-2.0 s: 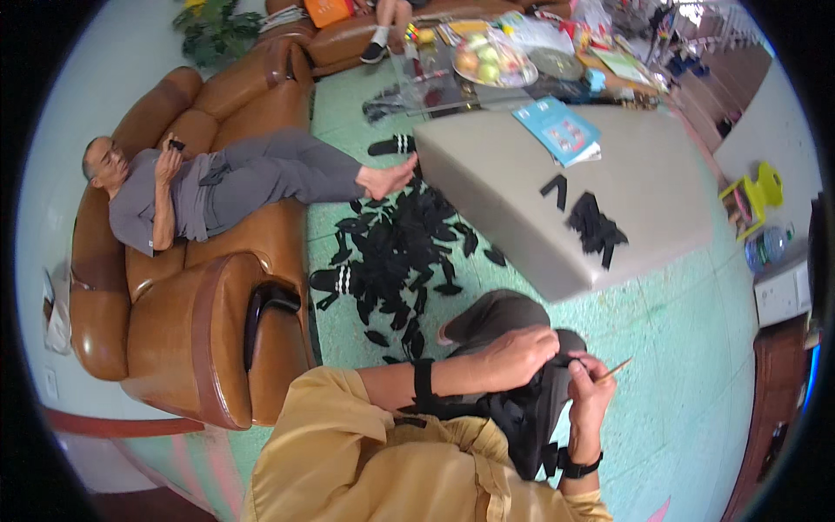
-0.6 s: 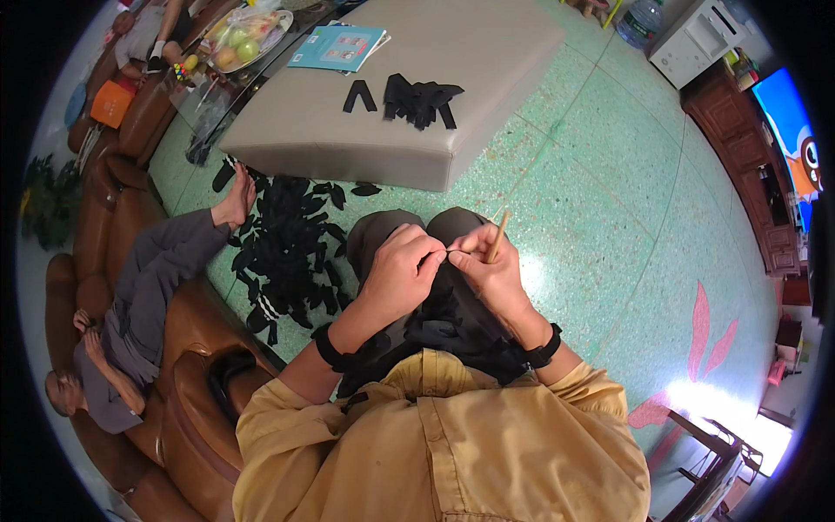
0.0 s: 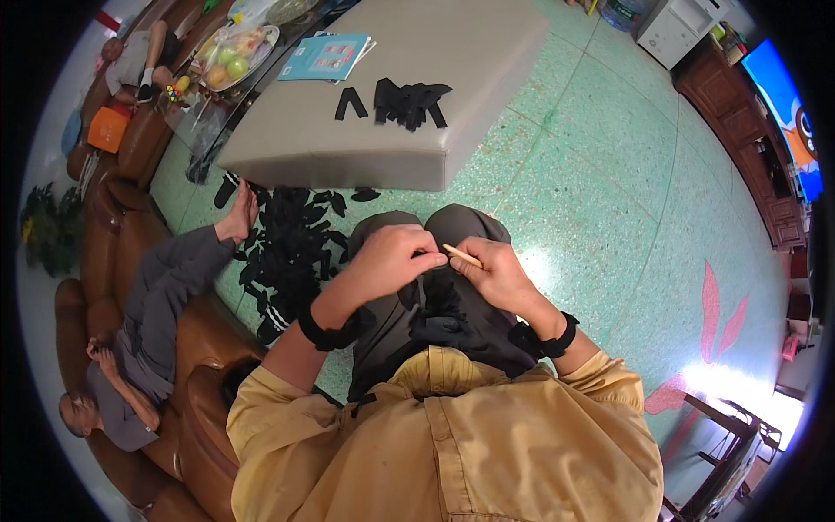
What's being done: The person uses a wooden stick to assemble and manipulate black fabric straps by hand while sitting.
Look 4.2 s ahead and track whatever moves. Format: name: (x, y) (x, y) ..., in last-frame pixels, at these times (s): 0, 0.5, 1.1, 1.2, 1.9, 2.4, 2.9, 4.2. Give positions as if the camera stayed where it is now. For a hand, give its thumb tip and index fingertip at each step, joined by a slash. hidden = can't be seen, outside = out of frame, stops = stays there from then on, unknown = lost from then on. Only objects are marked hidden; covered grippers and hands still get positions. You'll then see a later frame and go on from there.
wooden stick: (472, 261) (486, 256) (485, 244) (491, 240) (480, 245) (455, 285) (480, 244) (486, 237)
black fabric strap: (444, 262) (429, 249) (440, 239) (442, 243) (433, 219) (425, 234) (438, 235) (441, 230)
left hand: (435, 259)/(424, 256) (418, 247)/(419, 239) (429, 249)/(424, 252) (431, 252)/(425, 256) (420, 229)/(431, 223) (418, 239)/(423, 236) (434, 249)/(431, 238) (433, 244)/(427, 246)
right hand: (459, 264)/(463, 263) (457, 264)/(459, 268) (454, 240)/(460, 246) (457, 236)/(459, 242) (446, 245)/(447, 241) (457, 259)/(450, 241) (450, 246)/(463, 248) (448, 243)/(457, 245)

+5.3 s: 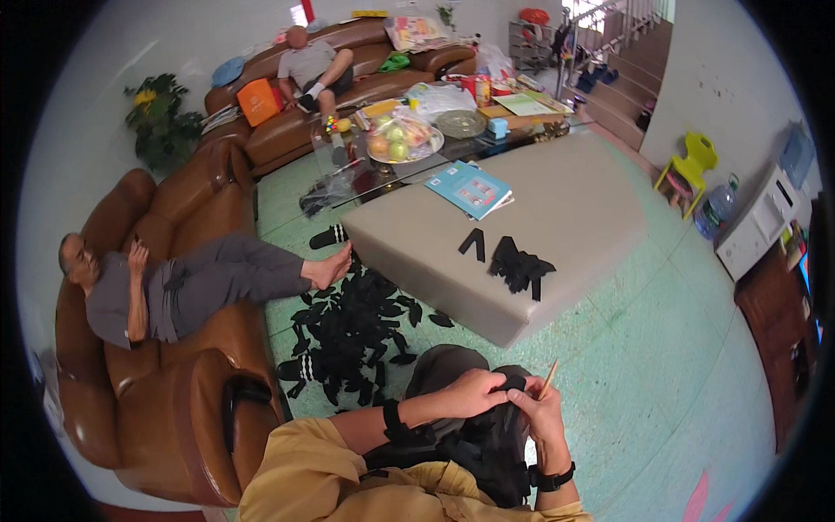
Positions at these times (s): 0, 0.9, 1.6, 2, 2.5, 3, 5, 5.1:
wooden stick: (544, 389) (527, 425) (541, 398) (541, 398) (542, 400) (542, 399) (524, 403) (526, 405)
black fabric strap: (513, 385) (500, 417) (516, 385) (513, 383) (523, 384) (522, 381) (506, 350) (510, 349)
left hand: (510, 397)/(492, 393) (490, 409)/(489, 410) (489, 399)/(490, 393) (494, 389)/(487, 386) (498, 394)/(494, 388) (495, 389)/(490, 385) (501, 350)/(482, 359) (503, 348)/(488, 357)
right hand: (512, 394)/(519, 392) (502, 397)/(511, 394) (515, 386)/(528, 399) (517, 383)/(526, 395) (521, 386)/(522, 393) (520, 384)/(523, 391) (502, 387)/(494, 400) (503, 386)/(495, 400)

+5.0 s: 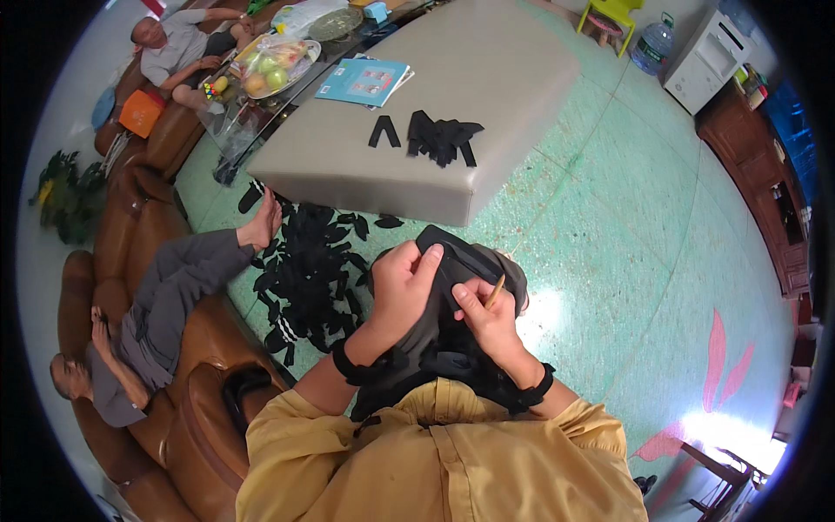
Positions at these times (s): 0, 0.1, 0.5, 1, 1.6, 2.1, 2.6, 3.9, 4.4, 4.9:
wooden stick: (492, 299) (495, 300) (496, 297) (488, 276) (469, 272) (489, 266) (492, 269) (501, 280) (486, 286) (496, 287)
black fabric strap: (447, 245) (452, 242) (447, 241) (456, 253) (465, 256) (466, 254) (457, 259) (457, 264) (454, 275) (439, 274)
left hand: (441, 249)/(424, 266) (441, 246)/(429, 261) (442, 263)/(450, 263) (448, 272)/(450, 267) (450, 280)/(453, 276) (454, 277)/(453, 271) (447, 270)/(449, 271) (456, 271)/(457, 273) (460, 282)/(463, 285) (448, 286)/(445, 292)
right hand: (459, 289)/(458, 306) (460, 288)/(460, 305) (478, 300)/(474, 298) (464, 276)/(468, 269) (465, 275)/(472, 272) (470, 272)/(474, 273) (470, 267)/(474, 265) (470, 285)/(479, 290) (465, 290)/(466, 303) (465, 295)/(466, 295)

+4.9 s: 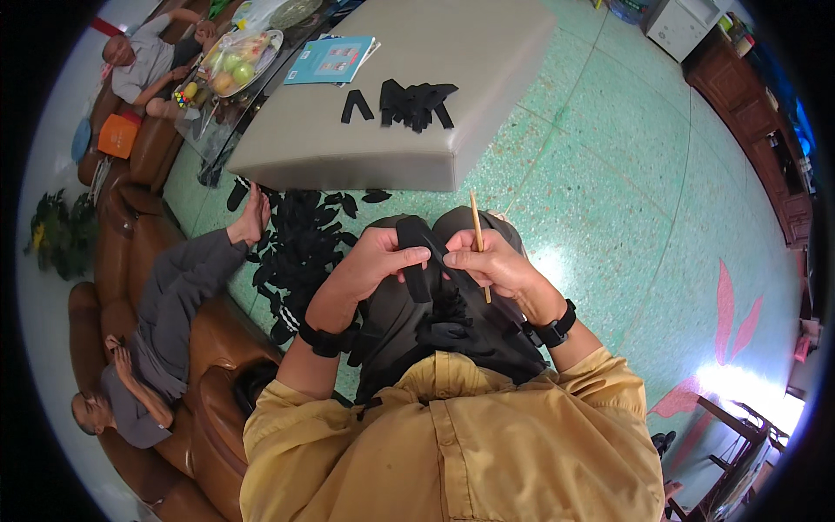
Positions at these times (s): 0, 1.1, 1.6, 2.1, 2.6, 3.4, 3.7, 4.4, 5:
wooden stick: (480, 245) (472, 248) (476, 252) (486, 240) (471, 257) (484, 230) (465, 224) (510, 235) (481, 271)
black fabric strap: (417, 239) (418, 246) (411, 237) (408, 223) (410, 215) (442, 234) (425, 244) (384, 108) hidden
left hand: (427, 250)/(426, 257) (432, 249)/(433, 260) (427, 251)/(429, 255) (426, 242)/(421, 244) (423, 229)/(426, 234) (442, 288)/(429, 299) (424, 237)/(419, 252) (325, 128)/(326, 126) (420, 292)/(426, 300)
right hand: (448, 258)/(450, 257) (443, 259)/(454, 268) (444, 272)/(453, 276) (457, 229)/(456, 244) (442, 262)/(443, 275) (447, 236)/(466, 248) (433, 242)/(458, 253) (484, 235)/(482, 241) (457, 291)/(463, 285)

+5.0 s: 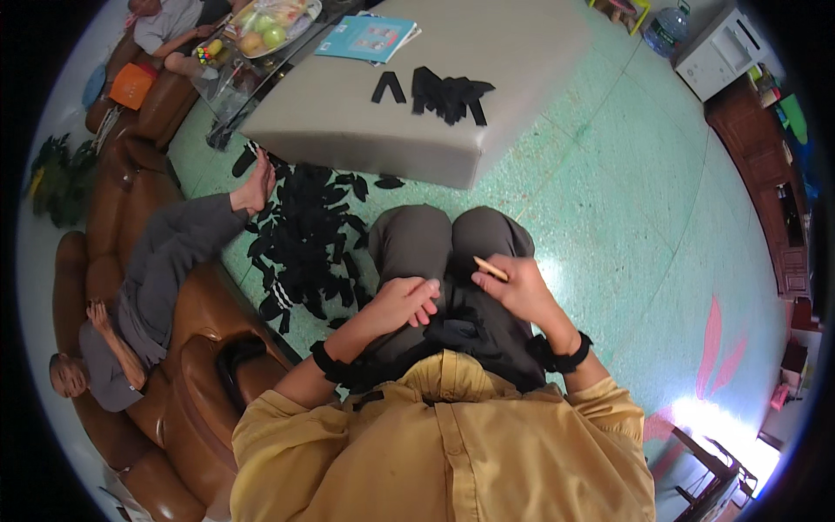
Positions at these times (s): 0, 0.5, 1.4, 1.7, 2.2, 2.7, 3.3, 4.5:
wooden stick: (500, 274) (509, 285) (482, 257) (476, 268) (485, 283) (476, 268) (488, 241) (468, 244)
black fabric strap: (457, 284) (442, 236) (462, 240) (459, 241) (466, 242) (468, 241) (470, 232) (447, 229)
left hand: (434, 288)/(438, 296) (434, 240)/(435, 237) (455, 240)/(442, 243) (453, 235)/(445, 224) (455, 242)/(462, 228) (457, 238)/(461, 232) (444, 228)/(451, 220) (423, 222)/(429, 213)
right hand: (473, 292)/(480, 286) (481, 259)/(491, 246) (472, 245)/(479, 245) (473, 246)/(476, 234) (475, 258)/(476, 245) (471, 250)/(475, 229) (476, 241)/(484, 221) (461, 249)/(483, 259)

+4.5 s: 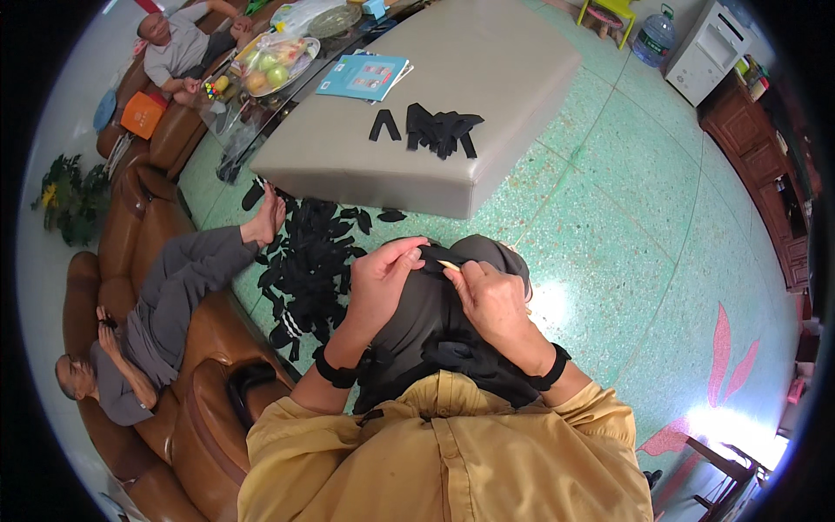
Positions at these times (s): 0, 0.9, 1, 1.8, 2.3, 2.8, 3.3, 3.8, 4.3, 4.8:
black fabric strap: (437, 257) (442, 258) (441, 260) (434, 248) (445, 239) (438, 242) (439, 242) (445, 234) (442, 258) (444, 238)
left hand: (414, 252)/(421, 243) (426, 246)/(430, 247) (428, 247)/(431, 248) (442, 256)/(436, 248) (426, 235)/(431, 232) (419, 233)/(423, 232) (424, 236)/(423, 238) (428, 226)/(436, 228) (444, 241)/(441, 244) (444, 252)/(442, 236)
right hand: (450, 274)/(472, 283) (445, 283)/(462, 294) (443, 285)/(461, 295) (445, 274)/(449, 291) (460, 261)/(478, 267) (441, 267)/(459, 277) (457, 258)/(464, 273) (455, 264)/(466, 278) (449, 275)/(466, 283) (452, 262)/(453, 280)

